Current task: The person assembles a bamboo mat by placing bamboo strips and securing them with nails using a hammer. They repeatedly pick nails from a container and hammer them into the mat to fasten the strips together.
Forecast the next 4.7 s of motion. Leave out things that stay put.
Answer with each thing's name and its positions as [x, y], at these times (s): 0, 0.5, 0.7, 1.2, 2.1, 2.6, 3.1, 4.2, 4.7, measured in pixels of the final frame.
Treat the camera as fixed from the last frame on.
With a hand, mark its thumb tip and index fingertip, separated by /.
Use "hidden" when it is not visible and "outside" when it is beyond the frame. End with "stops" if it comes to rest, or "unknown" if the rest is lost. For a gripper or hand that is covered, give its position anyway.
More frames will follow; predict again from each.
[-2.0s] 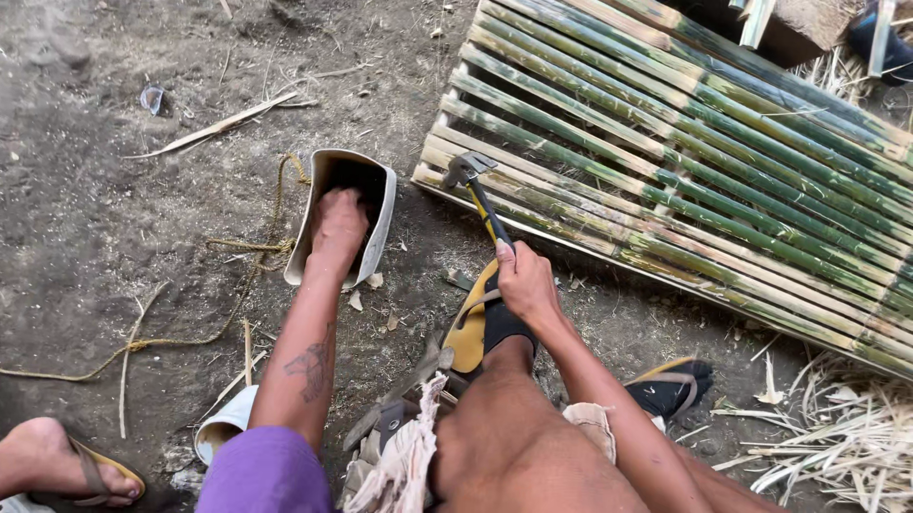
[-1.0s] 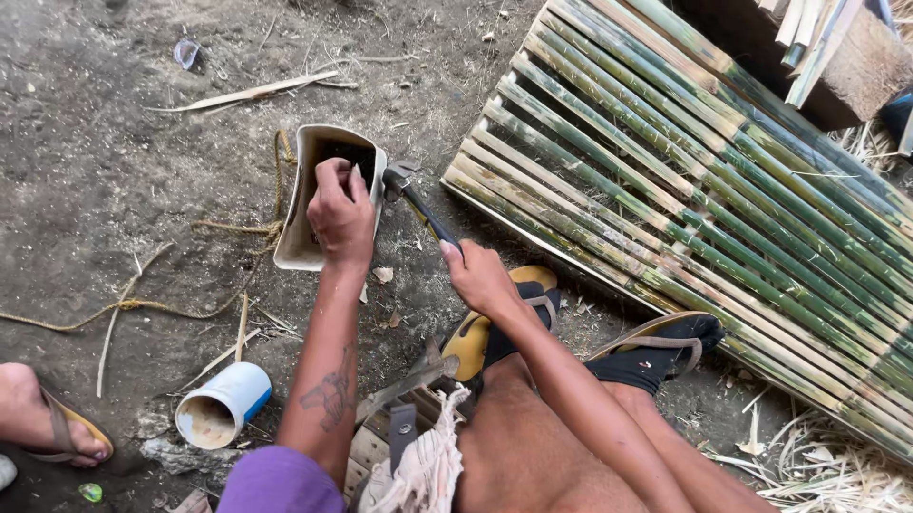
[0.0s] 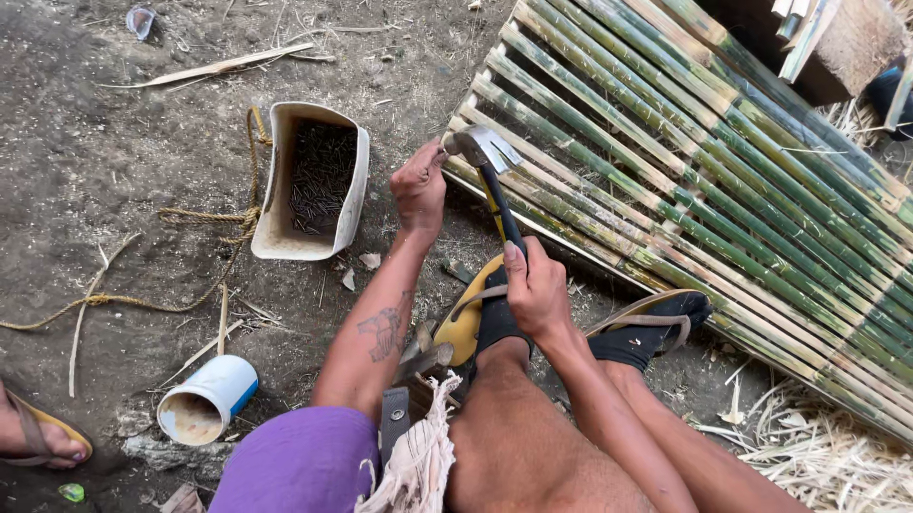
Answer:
claw hammer with black and yellow handle: [496, 197] [488, 195] [498, 195] [536, 190] [480, 195] [510, 177] [406, 190] [644, 302] [660, 329]
left hand: [436, 154]/[439, 139] [438, 153]/[438, 139] [438, 152]/[438, 142] [480, 224]/[494, 179] [482, 208]/[495, 176] [470, 194]/[484, 178] [334, 155]/[330, 150] [627, 243]/[634, 239] [621, 258]/[630, 257]
right hand: [511, 249]/[515, 265] [496, 235]/[500, 247] [508, 240]/[511, 255] [546, 230]/[551, 254] [499, 228]/[505, 234] [519, 223]/[516, 243] [433, 230]/[448, 243] [630, 335]/[622, 347] [647, 366]/[633, 369]

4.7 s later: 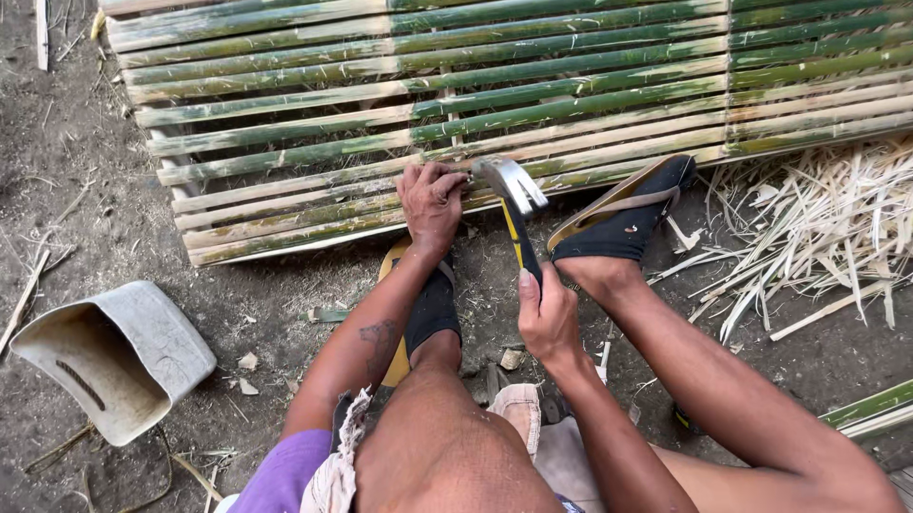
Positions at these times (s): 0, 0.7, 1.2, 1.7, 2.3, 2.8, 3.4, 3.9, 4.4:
claw hammer with black and yellow handle: [518, 228] [516, 227] [540, 230] [499, 211] [502, 219] [501, 199] [217, 281] [220, 293] [263, 244]
small metal nail: [468, 178] [448, 184] hidden hidden hidden hidden hidden hidden hidden
left hand: [458, 185]/[463, 178] [442, 191]/[443, 178] [447, 189]/[448, 178] [445, 187]/[448, 176] [446, 186]/[448, 175] [413, 207]/[414, 186] [161, 312]/[151, 304] [168, 321]/[166, 321] [132, 301]/[120, 298]
right hand: [524, 274]/[527, 279] [526, 270]/[526, 280] [519, 272]/[521, 266] [506, 256]/[514, 264] [521, 258]/[527, 254] [514, 238]/[519, 246] [266, 303]/[295, 301] [257, 315]/[292, 314] [292, 272]/[321, 272]

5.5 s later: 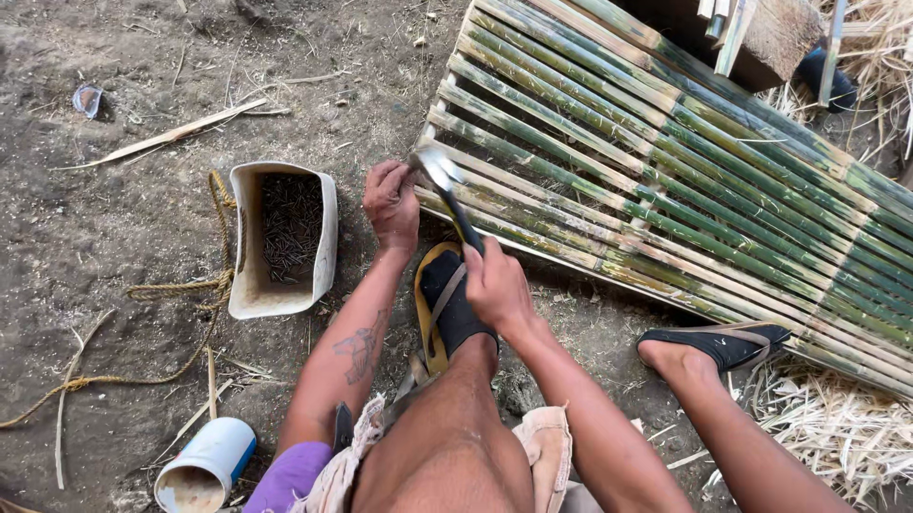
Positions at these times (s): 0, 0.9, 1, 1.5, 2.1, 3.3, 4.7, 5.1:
claw hammer with black and yellow handle: [456, 211] [488, 222] [456, 205] [461, 216] [413, 224] [630, 302] [658, 294] [663, 318]
small metal nail: hidden hidden hidden hidden [304, 204] [610, 244] hidden hidden
left hand: [409, 176]/[408, 165] [437, 184]/[401, 156] [430, 182]/[399, 151] [308, 209]/[304, 195] [308, 212]/[300, 211] [607, 241]/[612, 238] [594, 238]/[601, 232] [593, 238]/[602, 232]
right hand: [472, 248]/[479, 258] [483, 255]/[485, 262] [474, 249]/[483, 257] [473, 245]/[481, 252] [442, 265]/[452, 275] [624, 332]/[614, 340] [649, 332]/[643, 335] [647, 343]/[646, 334]

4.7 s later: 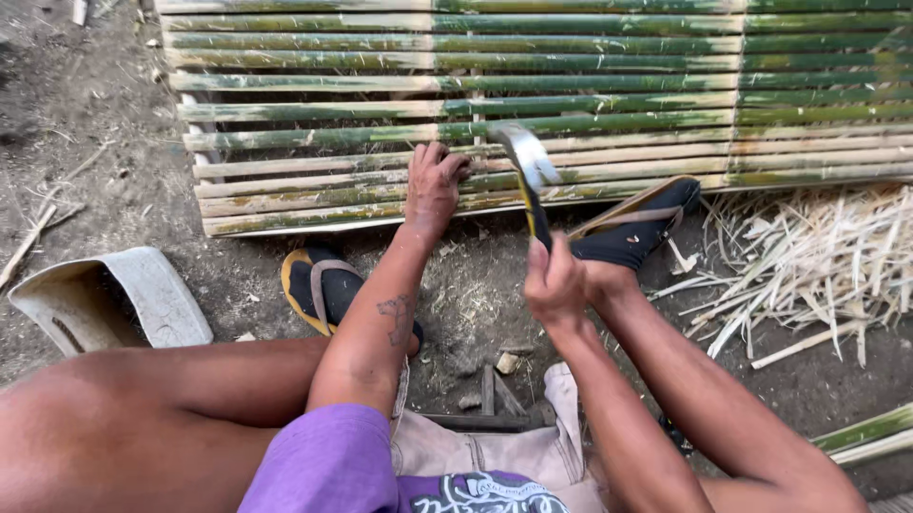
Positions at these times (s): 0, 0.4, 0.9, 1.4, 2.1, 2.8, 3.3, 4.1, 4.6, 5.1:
claw hammer with black and yellow handle: [532, 198] [551, 219] [522, 191] [258, 229] [248, 238] [300, 191] [292, 193] [313, 199] [263, 200] [282, 201]
small metal nail: hidden hidden hidden hidden hidden [227, 197] [245, 177] [253, 172] hidden hidden
left hand: [464, 167]/[465, 159] [465, 168]/[469, 157] [467, 160]/[469, 150] [134, 245]/[139, 244] [150, 295]/[133, 296] [225, 197]/[227, 194] [240, 180]/[238, 174] [249, 175]/[252, 180] [247, 177]/[251, 176] [232, 167]/[245, 178]
right hand: [535, 242]/[540, 246] [540, 253]/[546, 242] [530, 230]/[535, 242] [301, 260]/[324, 263] [278, 267]/[308, 272] [324, 223]/[352, 235] [320, 227]/[347, 240] [335, 231]/[359, 235] [294, 241]/[322, 244] [297, 240]/[314, 233]

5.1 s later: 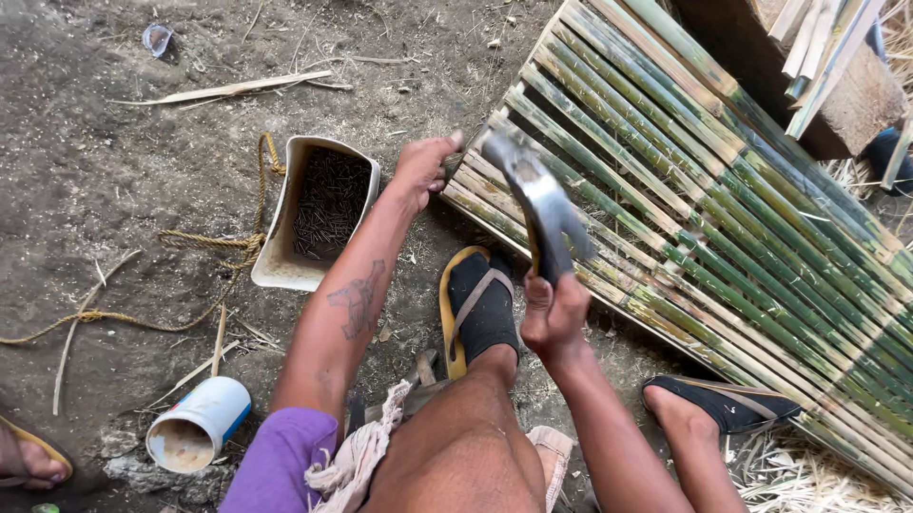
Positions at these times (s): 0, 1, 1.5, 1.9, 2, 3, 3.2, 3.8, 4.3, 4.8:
claw hammer with black and yellow handle: [539, 225] [655, 336] [649, 329] [649, 328] [646, 327] [658, 324] [656, 335] [667, 337] [668, 335] [683, 370]
left hand: [460, 139]/[458, 153] [618, 261]/[616, 250] [637, 294]/[632, 269] [621, 273]/[633, 254] [622, 288]/[641, 254] [626, 263]/[634, 256] [642, 269]/[648, 262] [634, 272]/[642, 270] [633, 271]/[640, 267] [623, 263]/[629, 259]
right hand: [535, 266]/[534, 263] [638, 369]/[627, 380] [640, 364]/[625, 373] [639, 362]/[625, 373] [637, 361]/[624, 373] [650, 359]/[638, 373] [647, 368]/[633, 377] [656, 379]/[639, 387] [649, 372]/[633, 378] [659, 389]/[645, 387]

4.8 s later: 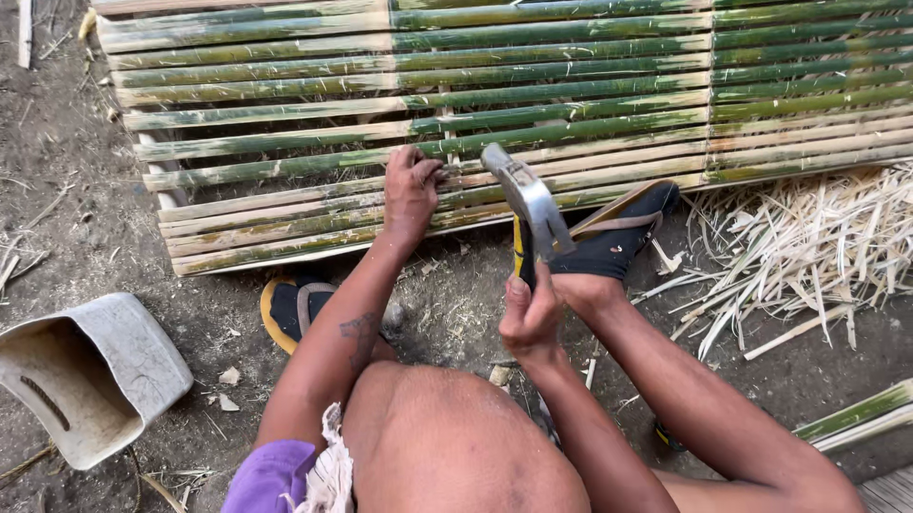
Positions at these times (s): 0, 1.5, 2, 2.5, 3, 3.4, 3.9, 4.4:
claw hammer with black and yellow handle: [528, 232] [192, 310] [187, 315] [300, 237] [257, 219] [235, 212] [294, 220] [265, 217]
small metal nail: hidden hidden hidden [170, 239] [204, 193] [206, 191] hidden hidden
left hand: [438, 171]/[440, 163] [118, 315]/[108, 308] [133, 326]/[125, 331] [171, 250]/[160, 230] [199, 198]/[184, 185] [199, 200]/[191, 186] [207, 204]/[195, 193] [295, 216]/[265, 189]
right hand: [510, 269]/[513, 271] [236, 330]/[260, 324] [227, 333]/[258, 329] [327, 274]/[353, 287] [289, 253]/[319, 258] [267, 247]/[296, 247] [322, 260]/[345, 270] [297, 257]/[322, 260]

